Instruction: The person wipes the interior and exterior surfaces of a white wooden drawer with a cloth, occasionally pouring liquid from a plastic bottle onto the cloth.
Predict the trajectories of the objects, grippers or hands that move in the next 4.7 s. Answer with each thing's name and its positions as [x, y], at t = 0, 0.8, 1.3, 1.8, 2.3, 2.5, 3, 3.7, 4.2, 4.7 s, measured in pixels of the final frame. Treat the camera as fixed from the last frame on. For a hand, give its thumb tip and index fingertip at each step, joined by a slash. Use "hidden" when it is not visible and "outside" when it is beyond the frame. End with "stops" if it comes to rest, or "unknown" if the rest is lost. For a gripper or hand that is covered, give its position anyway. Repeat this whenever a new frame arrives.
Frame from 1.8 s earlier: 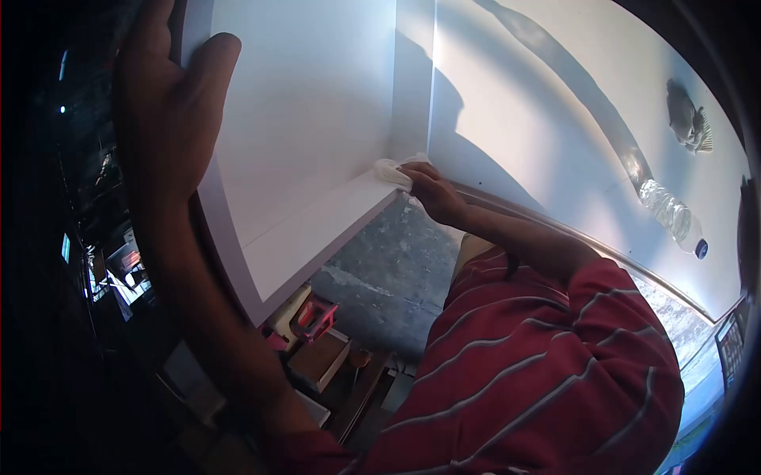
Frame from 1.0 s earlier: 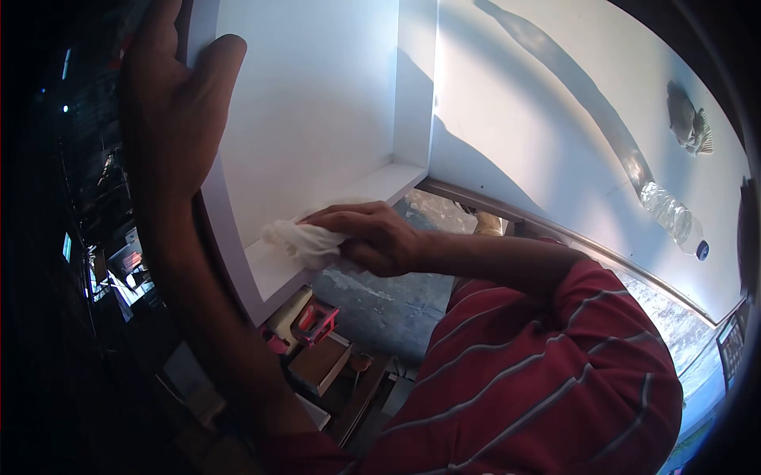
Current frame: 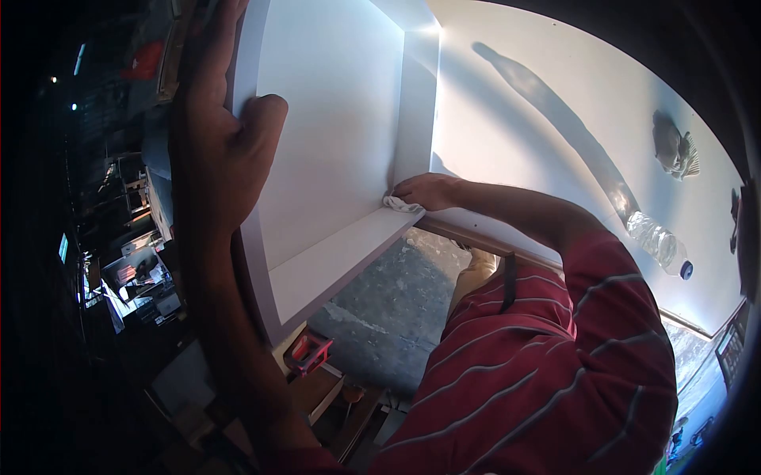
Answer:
white wooden drawer: [335, 148] [334, 162] [339, 154] [331, 116] [324, 97] [334, 87] [344, 72] [324, 60] [318, 102] [343, 75]
white wiping cloth: [401, 204] [395, 196] [397, 167] [405, 103] [401, 165] [404, 152] [407, 96] hidden hidden [278, 20]
left hand: [258, 116]/outside [246, 115]/outside [249, 114]/outside [257, 100]/outside [249, 108]/outside [250, 107]/outside [251, 101]/outside [246, 99]/outside [246, 104]/outside [251, 98]/outside
right hand: [409, 198]/[397, 195] [412, 196]/[411, 195] [410, 156]/[395, 159] [425, 111]/[411, 100] [414, 171]/[407, 160] [419, 152]/[412, 142] [414, 93]/[412, 75] [240, 58]/[242, 43] outside [266, 44]/[264, 30]

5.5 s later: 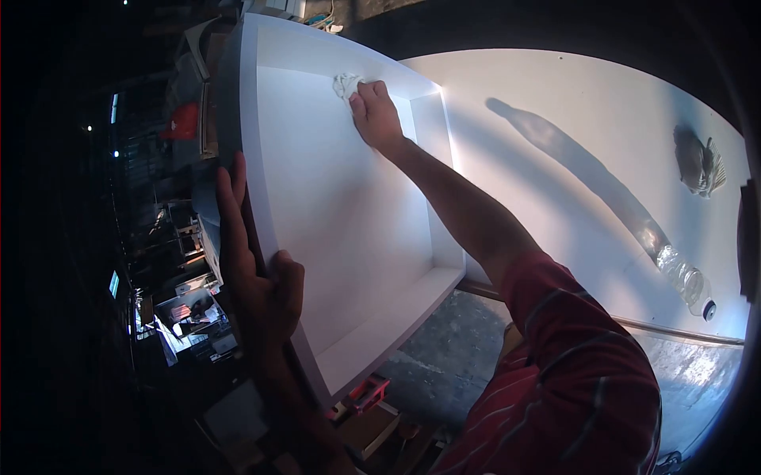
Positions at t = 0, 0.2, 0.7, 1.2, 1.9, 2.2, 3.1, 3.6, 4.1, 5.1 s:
white wooden drawer: [351, 202] [348, 204] [351, 215] [350, 227] [357, 272] [358, 275] [345, 290] [329, 294] [329, 271] [338, 258]
white wiping cloth: [347, 87] [398, 108] [337, 131] [371, 159] [425, 267] [450, 267] [342, 343] [322, 322] [311, 314] [264, 61]
left hand: [287, 238]/[219, 164] [284, 246]/[220, 162] [287, 247]/[222, 161] [286, 242]/[224, 159] [283, 245]/[241, 158] [283, 244]/[240, 160] [286, 250]/[234, 161] [251, 266]/[201, 173] [196, 250]/[206, 168] [197, 262]/[194, 175]
right hand: [352, 93]/[354, 87] [394, 118]/[398, 113] [340, 152]/[342, 143] [370, 179]/[373, 163] [430, 272]/[432, 265] [441, 262]/[445, 255] [360, 346]/[357, 345] [314, 327]/[302, 325] [301, 326]/[299, 311] [248, 41]/[243, 46]

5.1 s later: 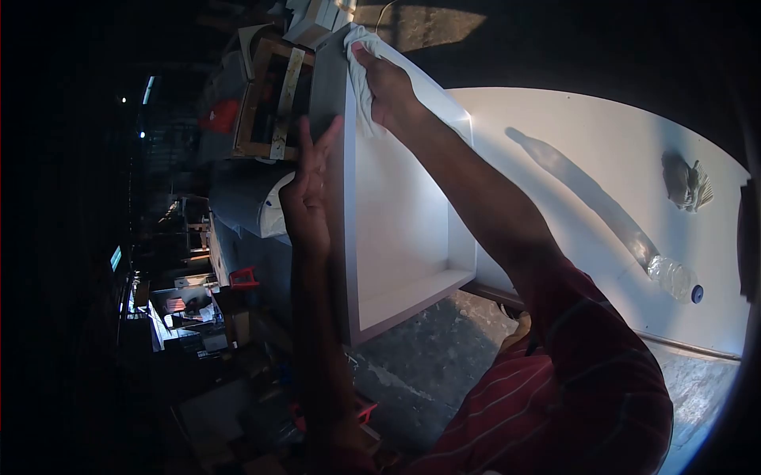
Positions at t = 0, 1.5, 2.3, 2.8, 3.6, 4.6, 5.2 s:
white wooden drawer: [402, 190] [411, 180] [400, 204] [397, 215] [401, 221] [399, 190] [395, 186]
white wiping cloth: [360, 59] [342, 218] [462, 256] [452, 257] [464, 245] [447, 145] [437, 126]
left hand: [297, 165]/[304, 114] [356, 170]/[313, 110] [345, 177]/[325, 110] [369, 176]/[337, 110] [281, 192]/[305, 122] [353, 181]/[325, 112] [348, 182]/[323, 116]
right hand: [354, 42]/[346, 44] [341, 240]/[332, 213] [469, 236]/[465, 232] [466, 261]/[459, 262] [479, 242]/[477, 250] [458, 151]/[448, 153] [450, 130]/[444, 126]

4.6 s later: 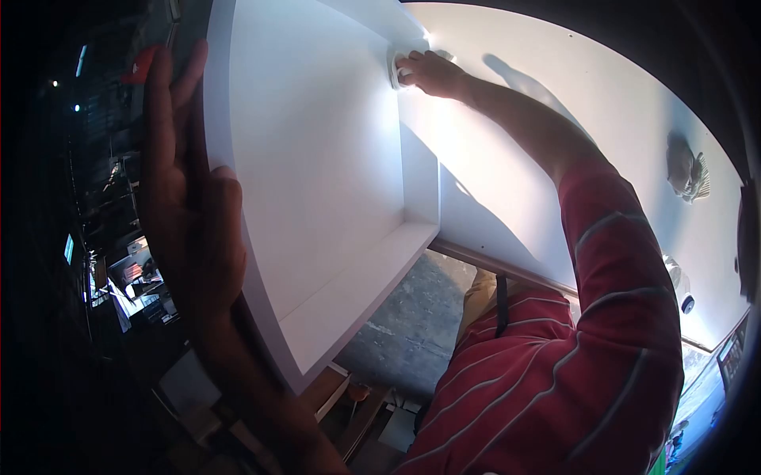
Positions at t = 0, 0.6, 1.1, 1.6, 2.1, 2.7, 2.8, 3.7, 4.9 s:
white wooden drawer: [319, 172] [309, 166] [303, 153] [305, 138] [309, 126] [301, 146] [302, 151] [450, 160] [456, 158]
white wiping cloth: [402, 69] [390, 45] [455, 56] [403, 49] [416, 45] [465, 219] [444, 198] [559, 241] [413, 83]
left hand: [228, 169]/[165, 48] [220, 172]/[169, 55] [220, 170]/[174, 54] [221, 167]/[174, 51] [230, 152]/[142, 68] [188, 180]/[188, 166] [189, 178]/[192, 163] [331, 159]/[332, 151] [344, 175]/[347, 166]
right hand: [417, 77]/[403, 78] [408, 51]/[401, 45] [434, 58]/[428, 49] [422, 55]/[415, 43] [437, 37]/[436, 36] [457, 184]/[459, 181] [419, 188]/[437, 180] [546, 248]/[559, 241] [377, 80]/[383, 73]

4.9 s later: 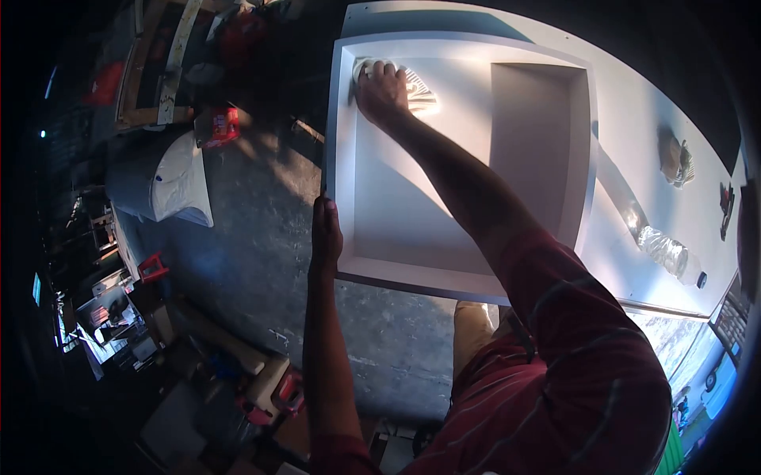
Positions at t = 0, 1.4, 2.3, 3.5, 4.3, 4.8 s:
white wooden drawer: [458, 169] [441, 166] [450, 167] [463, 163] [455, 163] [450, 165]
white wiping cloth: [404, 87] [345, 143] [508, 52] [584, 105] [524, 101] [381, 142]
left hand: [329, 196]/[329, 186] [347, 196]/[344, 179] [340, 199]/[339, 187] [336, 195]/[333, 183] stops
right hand: [363, 82]/[369, 76] [343, 170]/[342, 145] [508, 49]/[507, 30] [597, 114]/[593, 101] [523, 94]/[541, 87] [375, 155]/[369, 135]

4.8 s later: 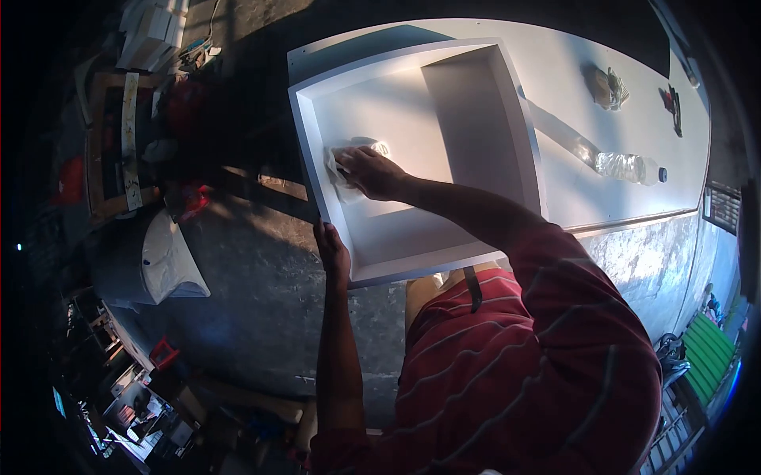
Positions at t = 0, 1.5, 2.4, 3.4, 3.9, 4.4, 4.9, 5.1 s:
white wiping cloth: [351, 164] [408, 267] [309, 268] [390, 172] [387, 170] [403, 173] [373, 176] [408, 93]
left hand: [328, 221]/[320, 213] [329, 214]/[334, 201] [278, 271]/[289, 241] [347, 215]/[335, 200] [355, 230]/[345, 213] [347, 235]/[326, 223] stops
right hand: [349, 176]/[339, 161] [422, 278]/[400, 273] [308, 257]/[300, 247] [385, 137]/[377, 143] [398, 187]/[380, 156] [412, 182]/[390, 160] [370, 213]/[349, 197] [400, 104]/[391, 82]

